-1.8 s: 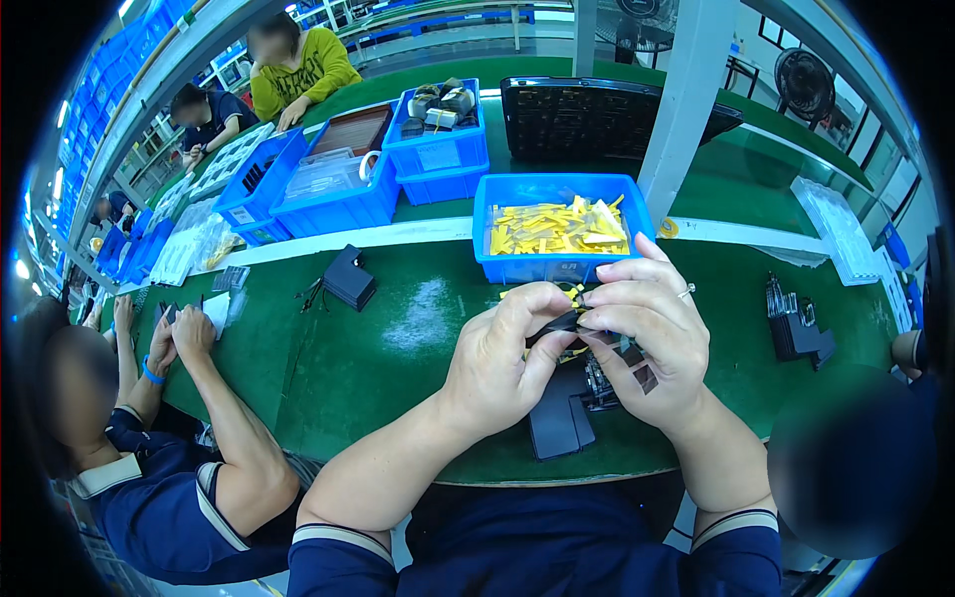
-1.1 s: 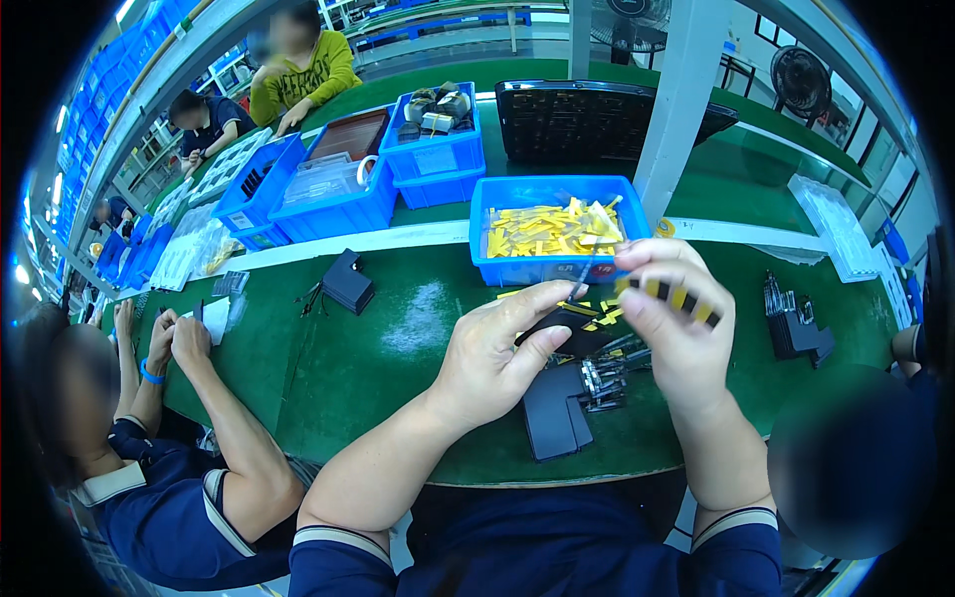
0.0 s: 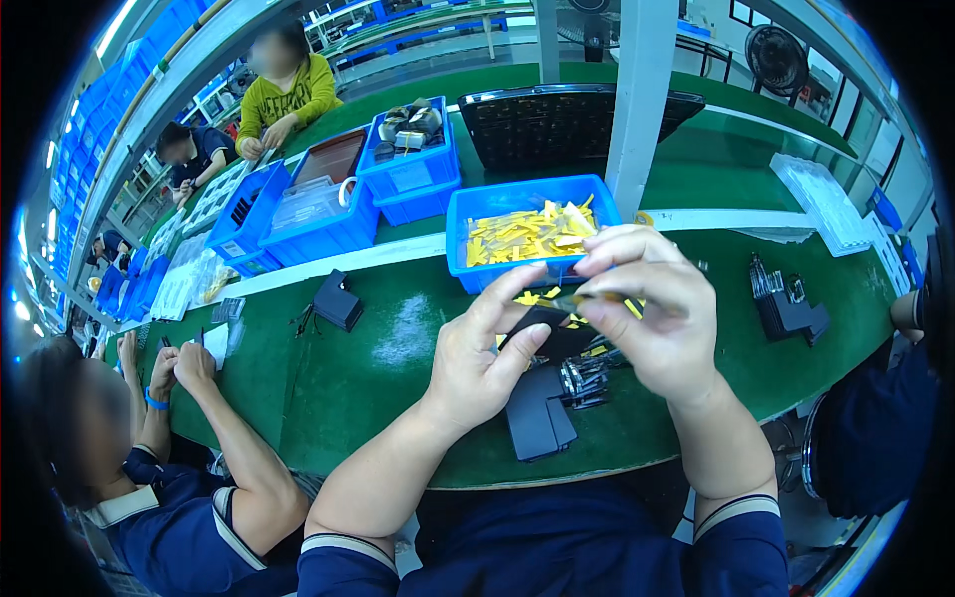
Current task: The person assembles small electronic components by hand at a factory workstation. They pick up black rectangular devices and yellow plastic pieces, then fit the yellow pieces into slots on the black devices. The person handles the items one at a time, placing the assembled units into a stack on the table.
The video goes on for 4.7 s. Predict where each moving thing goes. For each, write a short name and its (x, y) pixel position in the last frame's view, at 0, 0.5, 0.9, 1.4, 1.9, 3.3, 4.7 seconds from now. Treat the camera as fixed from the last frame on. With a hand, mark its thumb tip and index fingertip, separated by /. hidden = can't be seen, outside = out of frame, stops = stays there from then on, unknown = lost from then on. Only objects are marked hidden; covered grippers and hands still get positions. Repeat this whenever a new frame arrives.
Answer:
black L-shaped device with cables: (555, 331) (528, 324) (525, 336) (533, 329) (533, 331) (530, 327) (540, 352)
yellow and black adhesive strip sheet: (630, 301) (593, 360) (601, 351) (600, 296) (597, 288) (585, 247) (578, 257)
left hand: (542, 333)/(533, 269) (534, 336)/(531, 277) (540, 348)/(547, 285) (523, 317)/(514, 282) (521, 321)/(518, 277) (517, 312)/(512, 282) (525, 322)/(533, 292)
right hand: (582, 313)/(588, 294) (564, 340)/(566, 323) (557, 346)/(561, 332) (569, 297)/(571, 280) (573, 293)/(574, 277) (574, 289)/(565, 232) (577, 298)/(571, 281)

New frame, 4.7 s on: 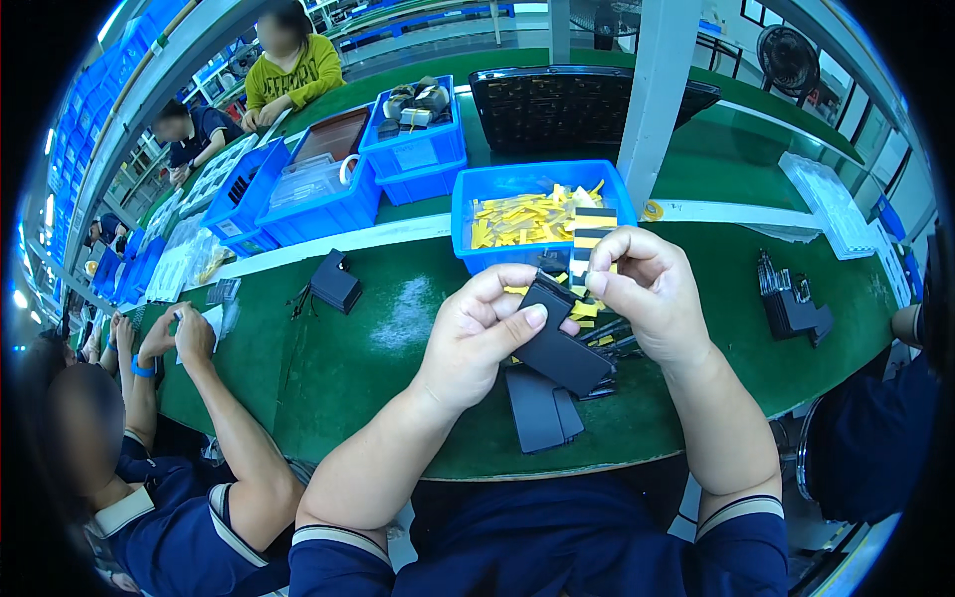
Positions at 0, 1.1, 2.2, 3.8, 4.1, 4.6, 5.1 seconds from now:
black L-shaped device with cables: (552, 342) (409, 297) (415, 302) stops
black L-shaped device with cables: (540, 407) (540, 407) (540, 407) (553, 343) stops
yellow and black adhesive strip sheet: (592, 243) (593, 250) (599, 245) (621, 298) (615, 301) (611, 303) (612, 295)
left hand: (535, 308)/(543, 278) (404, 267)/(399, 260) (516, 317)/(510, 304) (547, 317)/(544, 283) (547, 322)/(547, 286) stops
right hand: (591, 286)/(584, 267) (583, 268)/(565, 237) (583, 255)/(595, 212) (587, 292)/(584, 273) (571, 304)/(573, 277) (581, 321)/(571, 280) (582, 297)/(573, 282)

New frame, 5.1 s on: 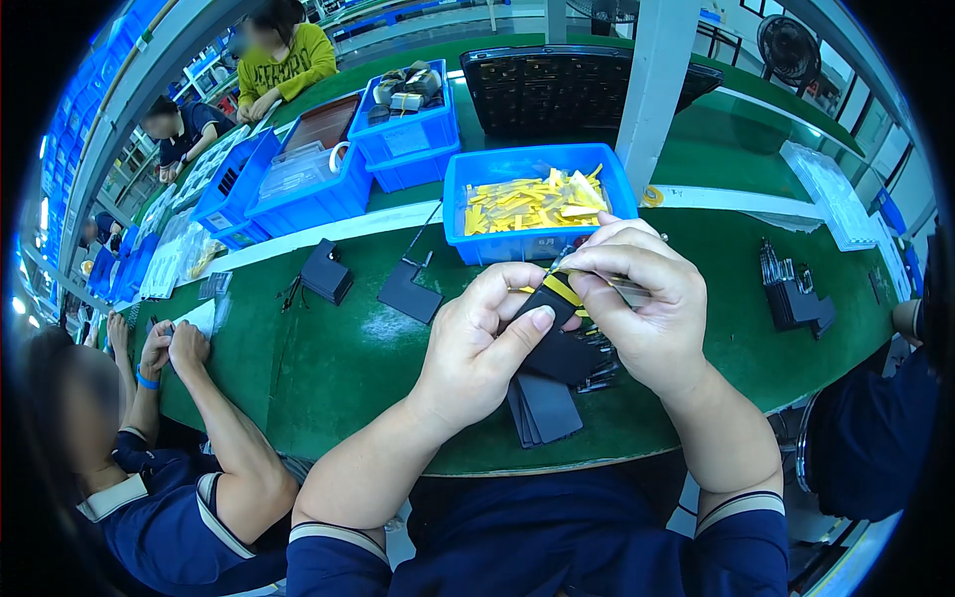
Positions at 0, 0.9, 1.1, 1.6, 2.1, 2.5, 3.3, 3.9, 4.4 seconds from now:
black L-shaped device with cables: (554, 339) (550, 340) (549, 340) (549, 342) (549, 343) (553, 343) (552, 331) (536, 319) (542, 318)
yellow and black adhesive strip sheet: (612, 284) (609, 281) (610, 281) (608, 285) (603, 284) (587, 278) (609, 262) (577, 339) (607, 284)
right hand: (580, 285)/(570, 270) (575, 282)/(564, 263) (574, 282)/(564, 265) (577, 292)/(565, 268) (568, 290)/(559, 269) (560, 289)/(574, 277) (587, 286)/(598, 275) (557, 328)/(559, 314) (580, 285)/(576, 276)

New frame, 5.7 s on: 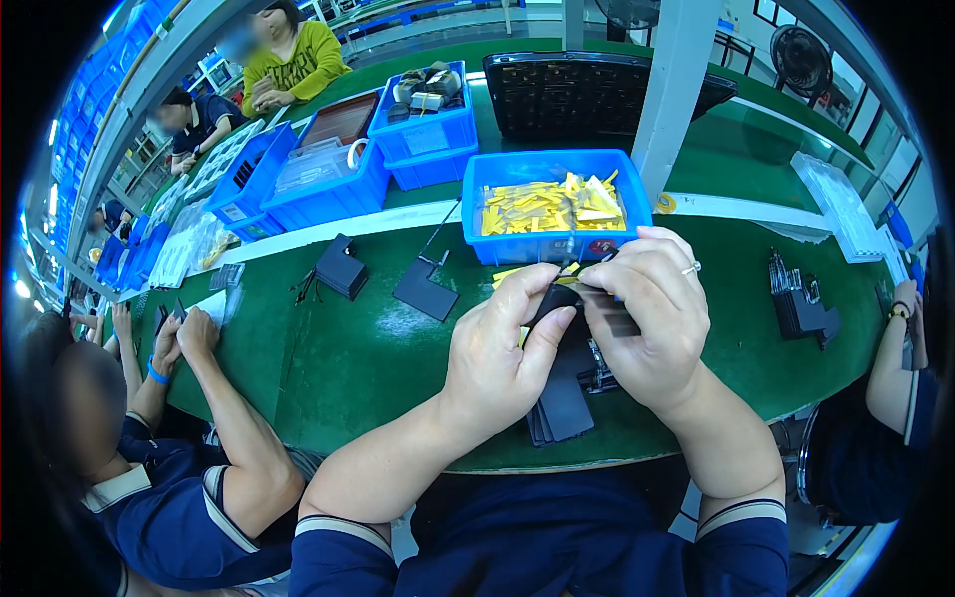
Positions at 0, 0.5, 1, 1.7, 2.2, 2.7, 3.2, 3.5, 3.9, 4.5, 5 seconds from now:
black L-shaped device with cables: (555, 306) (537, 295) (550, 307) (559, 317) (562, 316) (560, 317) (567, 327) (562, 337) (560, 337) (431, 287) (424, 284)
yellow and black adhesive strip sheet: (607, 310) (627, 226) (608, 243) (601, 243) (643, 218) (615, 222) (605, 230) (590, 221) (592, 232) (597, 237) (579, 265)
left hand: (566, 317)/(549, 275) (519, 271)/(520, 242) (532, 279)/(528, 247) (543, 291)/(540, 264) (541, 298)/(541, 265) (541, 293)/(540, 263) (549, 299)/(551, 266) (544, 295)/(549, 268) (545, 292)/(554, 265) (409, 249)/(399, 232) (545, 297)/(547, 265)
right hand: (587, 295)/(597, 278) (630, 243)/(629, 234) (612, 266)/(600, 205) (577, 288)/(573, 294) (602, 260)/(609, 237) (599, 259)/(593, 247) (593, 269)/(595, 265) (593, 274)/(580, 256) (594, 276)/(580, 263) (596, 258)/(588, 204) (572, 284)/(574, 231)

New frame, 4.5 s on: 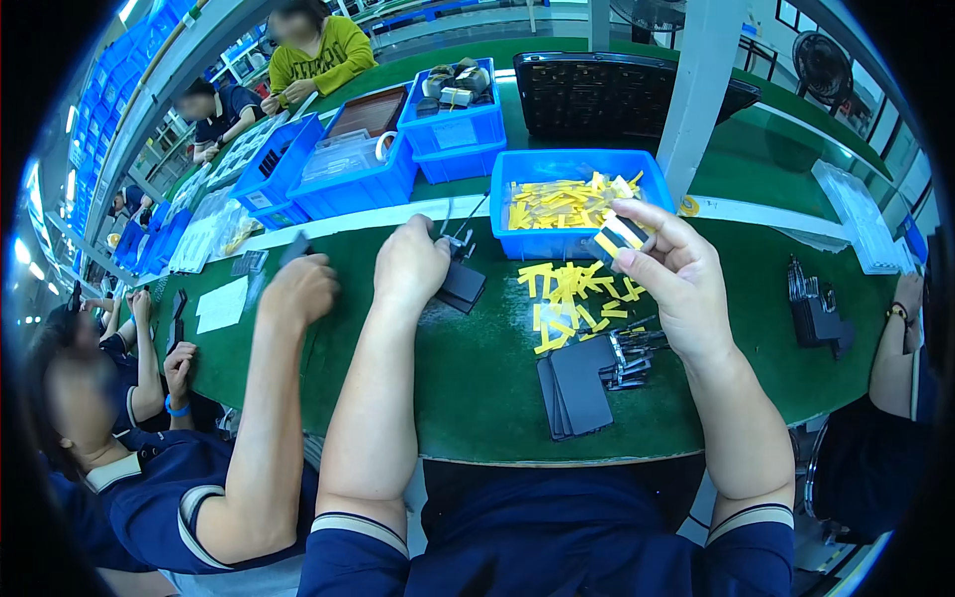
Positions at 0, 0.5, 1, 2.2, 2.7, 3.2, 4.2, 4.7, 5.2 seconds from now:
black L-shaped device with cables: (579, 382) (579, 382) (579, 382) (583, 336) (588, 337) (592, 338) (569, 294) (582, 306) (587, 308)
yellow and black adhesive strip sheet: (622, 236) (604, 262) (623, 247) (622, 279) (623, 280) (628, 278) (584, 333) (626, 319) (635, 272)
left hand: (434, 242)/(424, 226) (569, 293)/(572, 261) (588, 368)/(579, 298) (578, 305)/(579, 282) (584, 303)/(580, 286) (588, 310)/(582, 284) (573, 283)/(563, 261) (593, 312)/(584, 257) (566, 281)/(559, 250)
right hand: (621, 256)/(615, 203) (596, 281)/(600, 229) (615, 257)/(615, 236) (605, 292)/(603, 266) (608, 291)/(607, 268) (600, 289)/(613, 279) (589, 327)/(588, 312) (592, 322)/(599, 308) (619, 280)/(626, 264)

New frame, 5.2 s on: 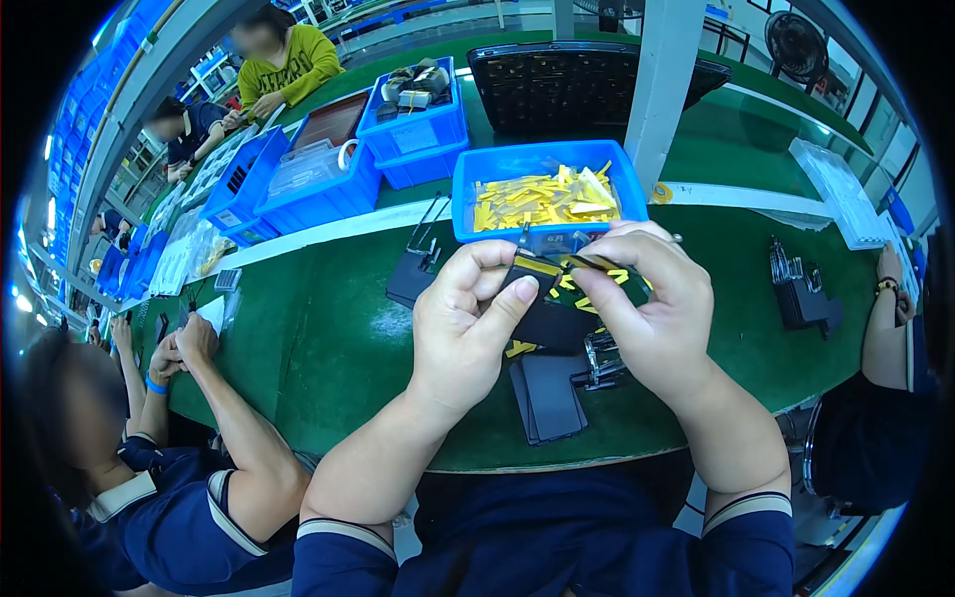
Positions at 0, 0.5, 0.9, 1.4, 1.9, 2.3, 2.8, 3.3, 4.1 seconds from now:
black L-shaped device with cables: (548, 312) (550, 317) (553, 318) (535, 303) (543, 317) (550, 318) (561, 332) (554, 337) (435, 287)
yellow and black adhesive strip sheet: (603, 269) (601, 270) (596, 272) (639, 238) (624, 230) (625, 247) (608, 245) (610, 237) (593, 248)
left hand: (531, 282)/(523, 250) (535, 287)/(529, 257) (539, 295)/(527, 266) (514, 275)/(508, 252) (517, 282)/(517, 267) (528, 281)/(523, 264) (545, 288)/(545, 271) (545, 278)/(553, 264) (416, 237)/(398, 224)
right hand: (586, 277)/(592, 261) (585, 274)/(586, 264) (576, 280)/(583, 266) (607, 246)/(609, 225) (584, 256)/(581, 238) (588, 259)/(583, 256) (594, 277)/(598, 270) (594, 280)/(586, 263) (584, 259)/(575, 197)

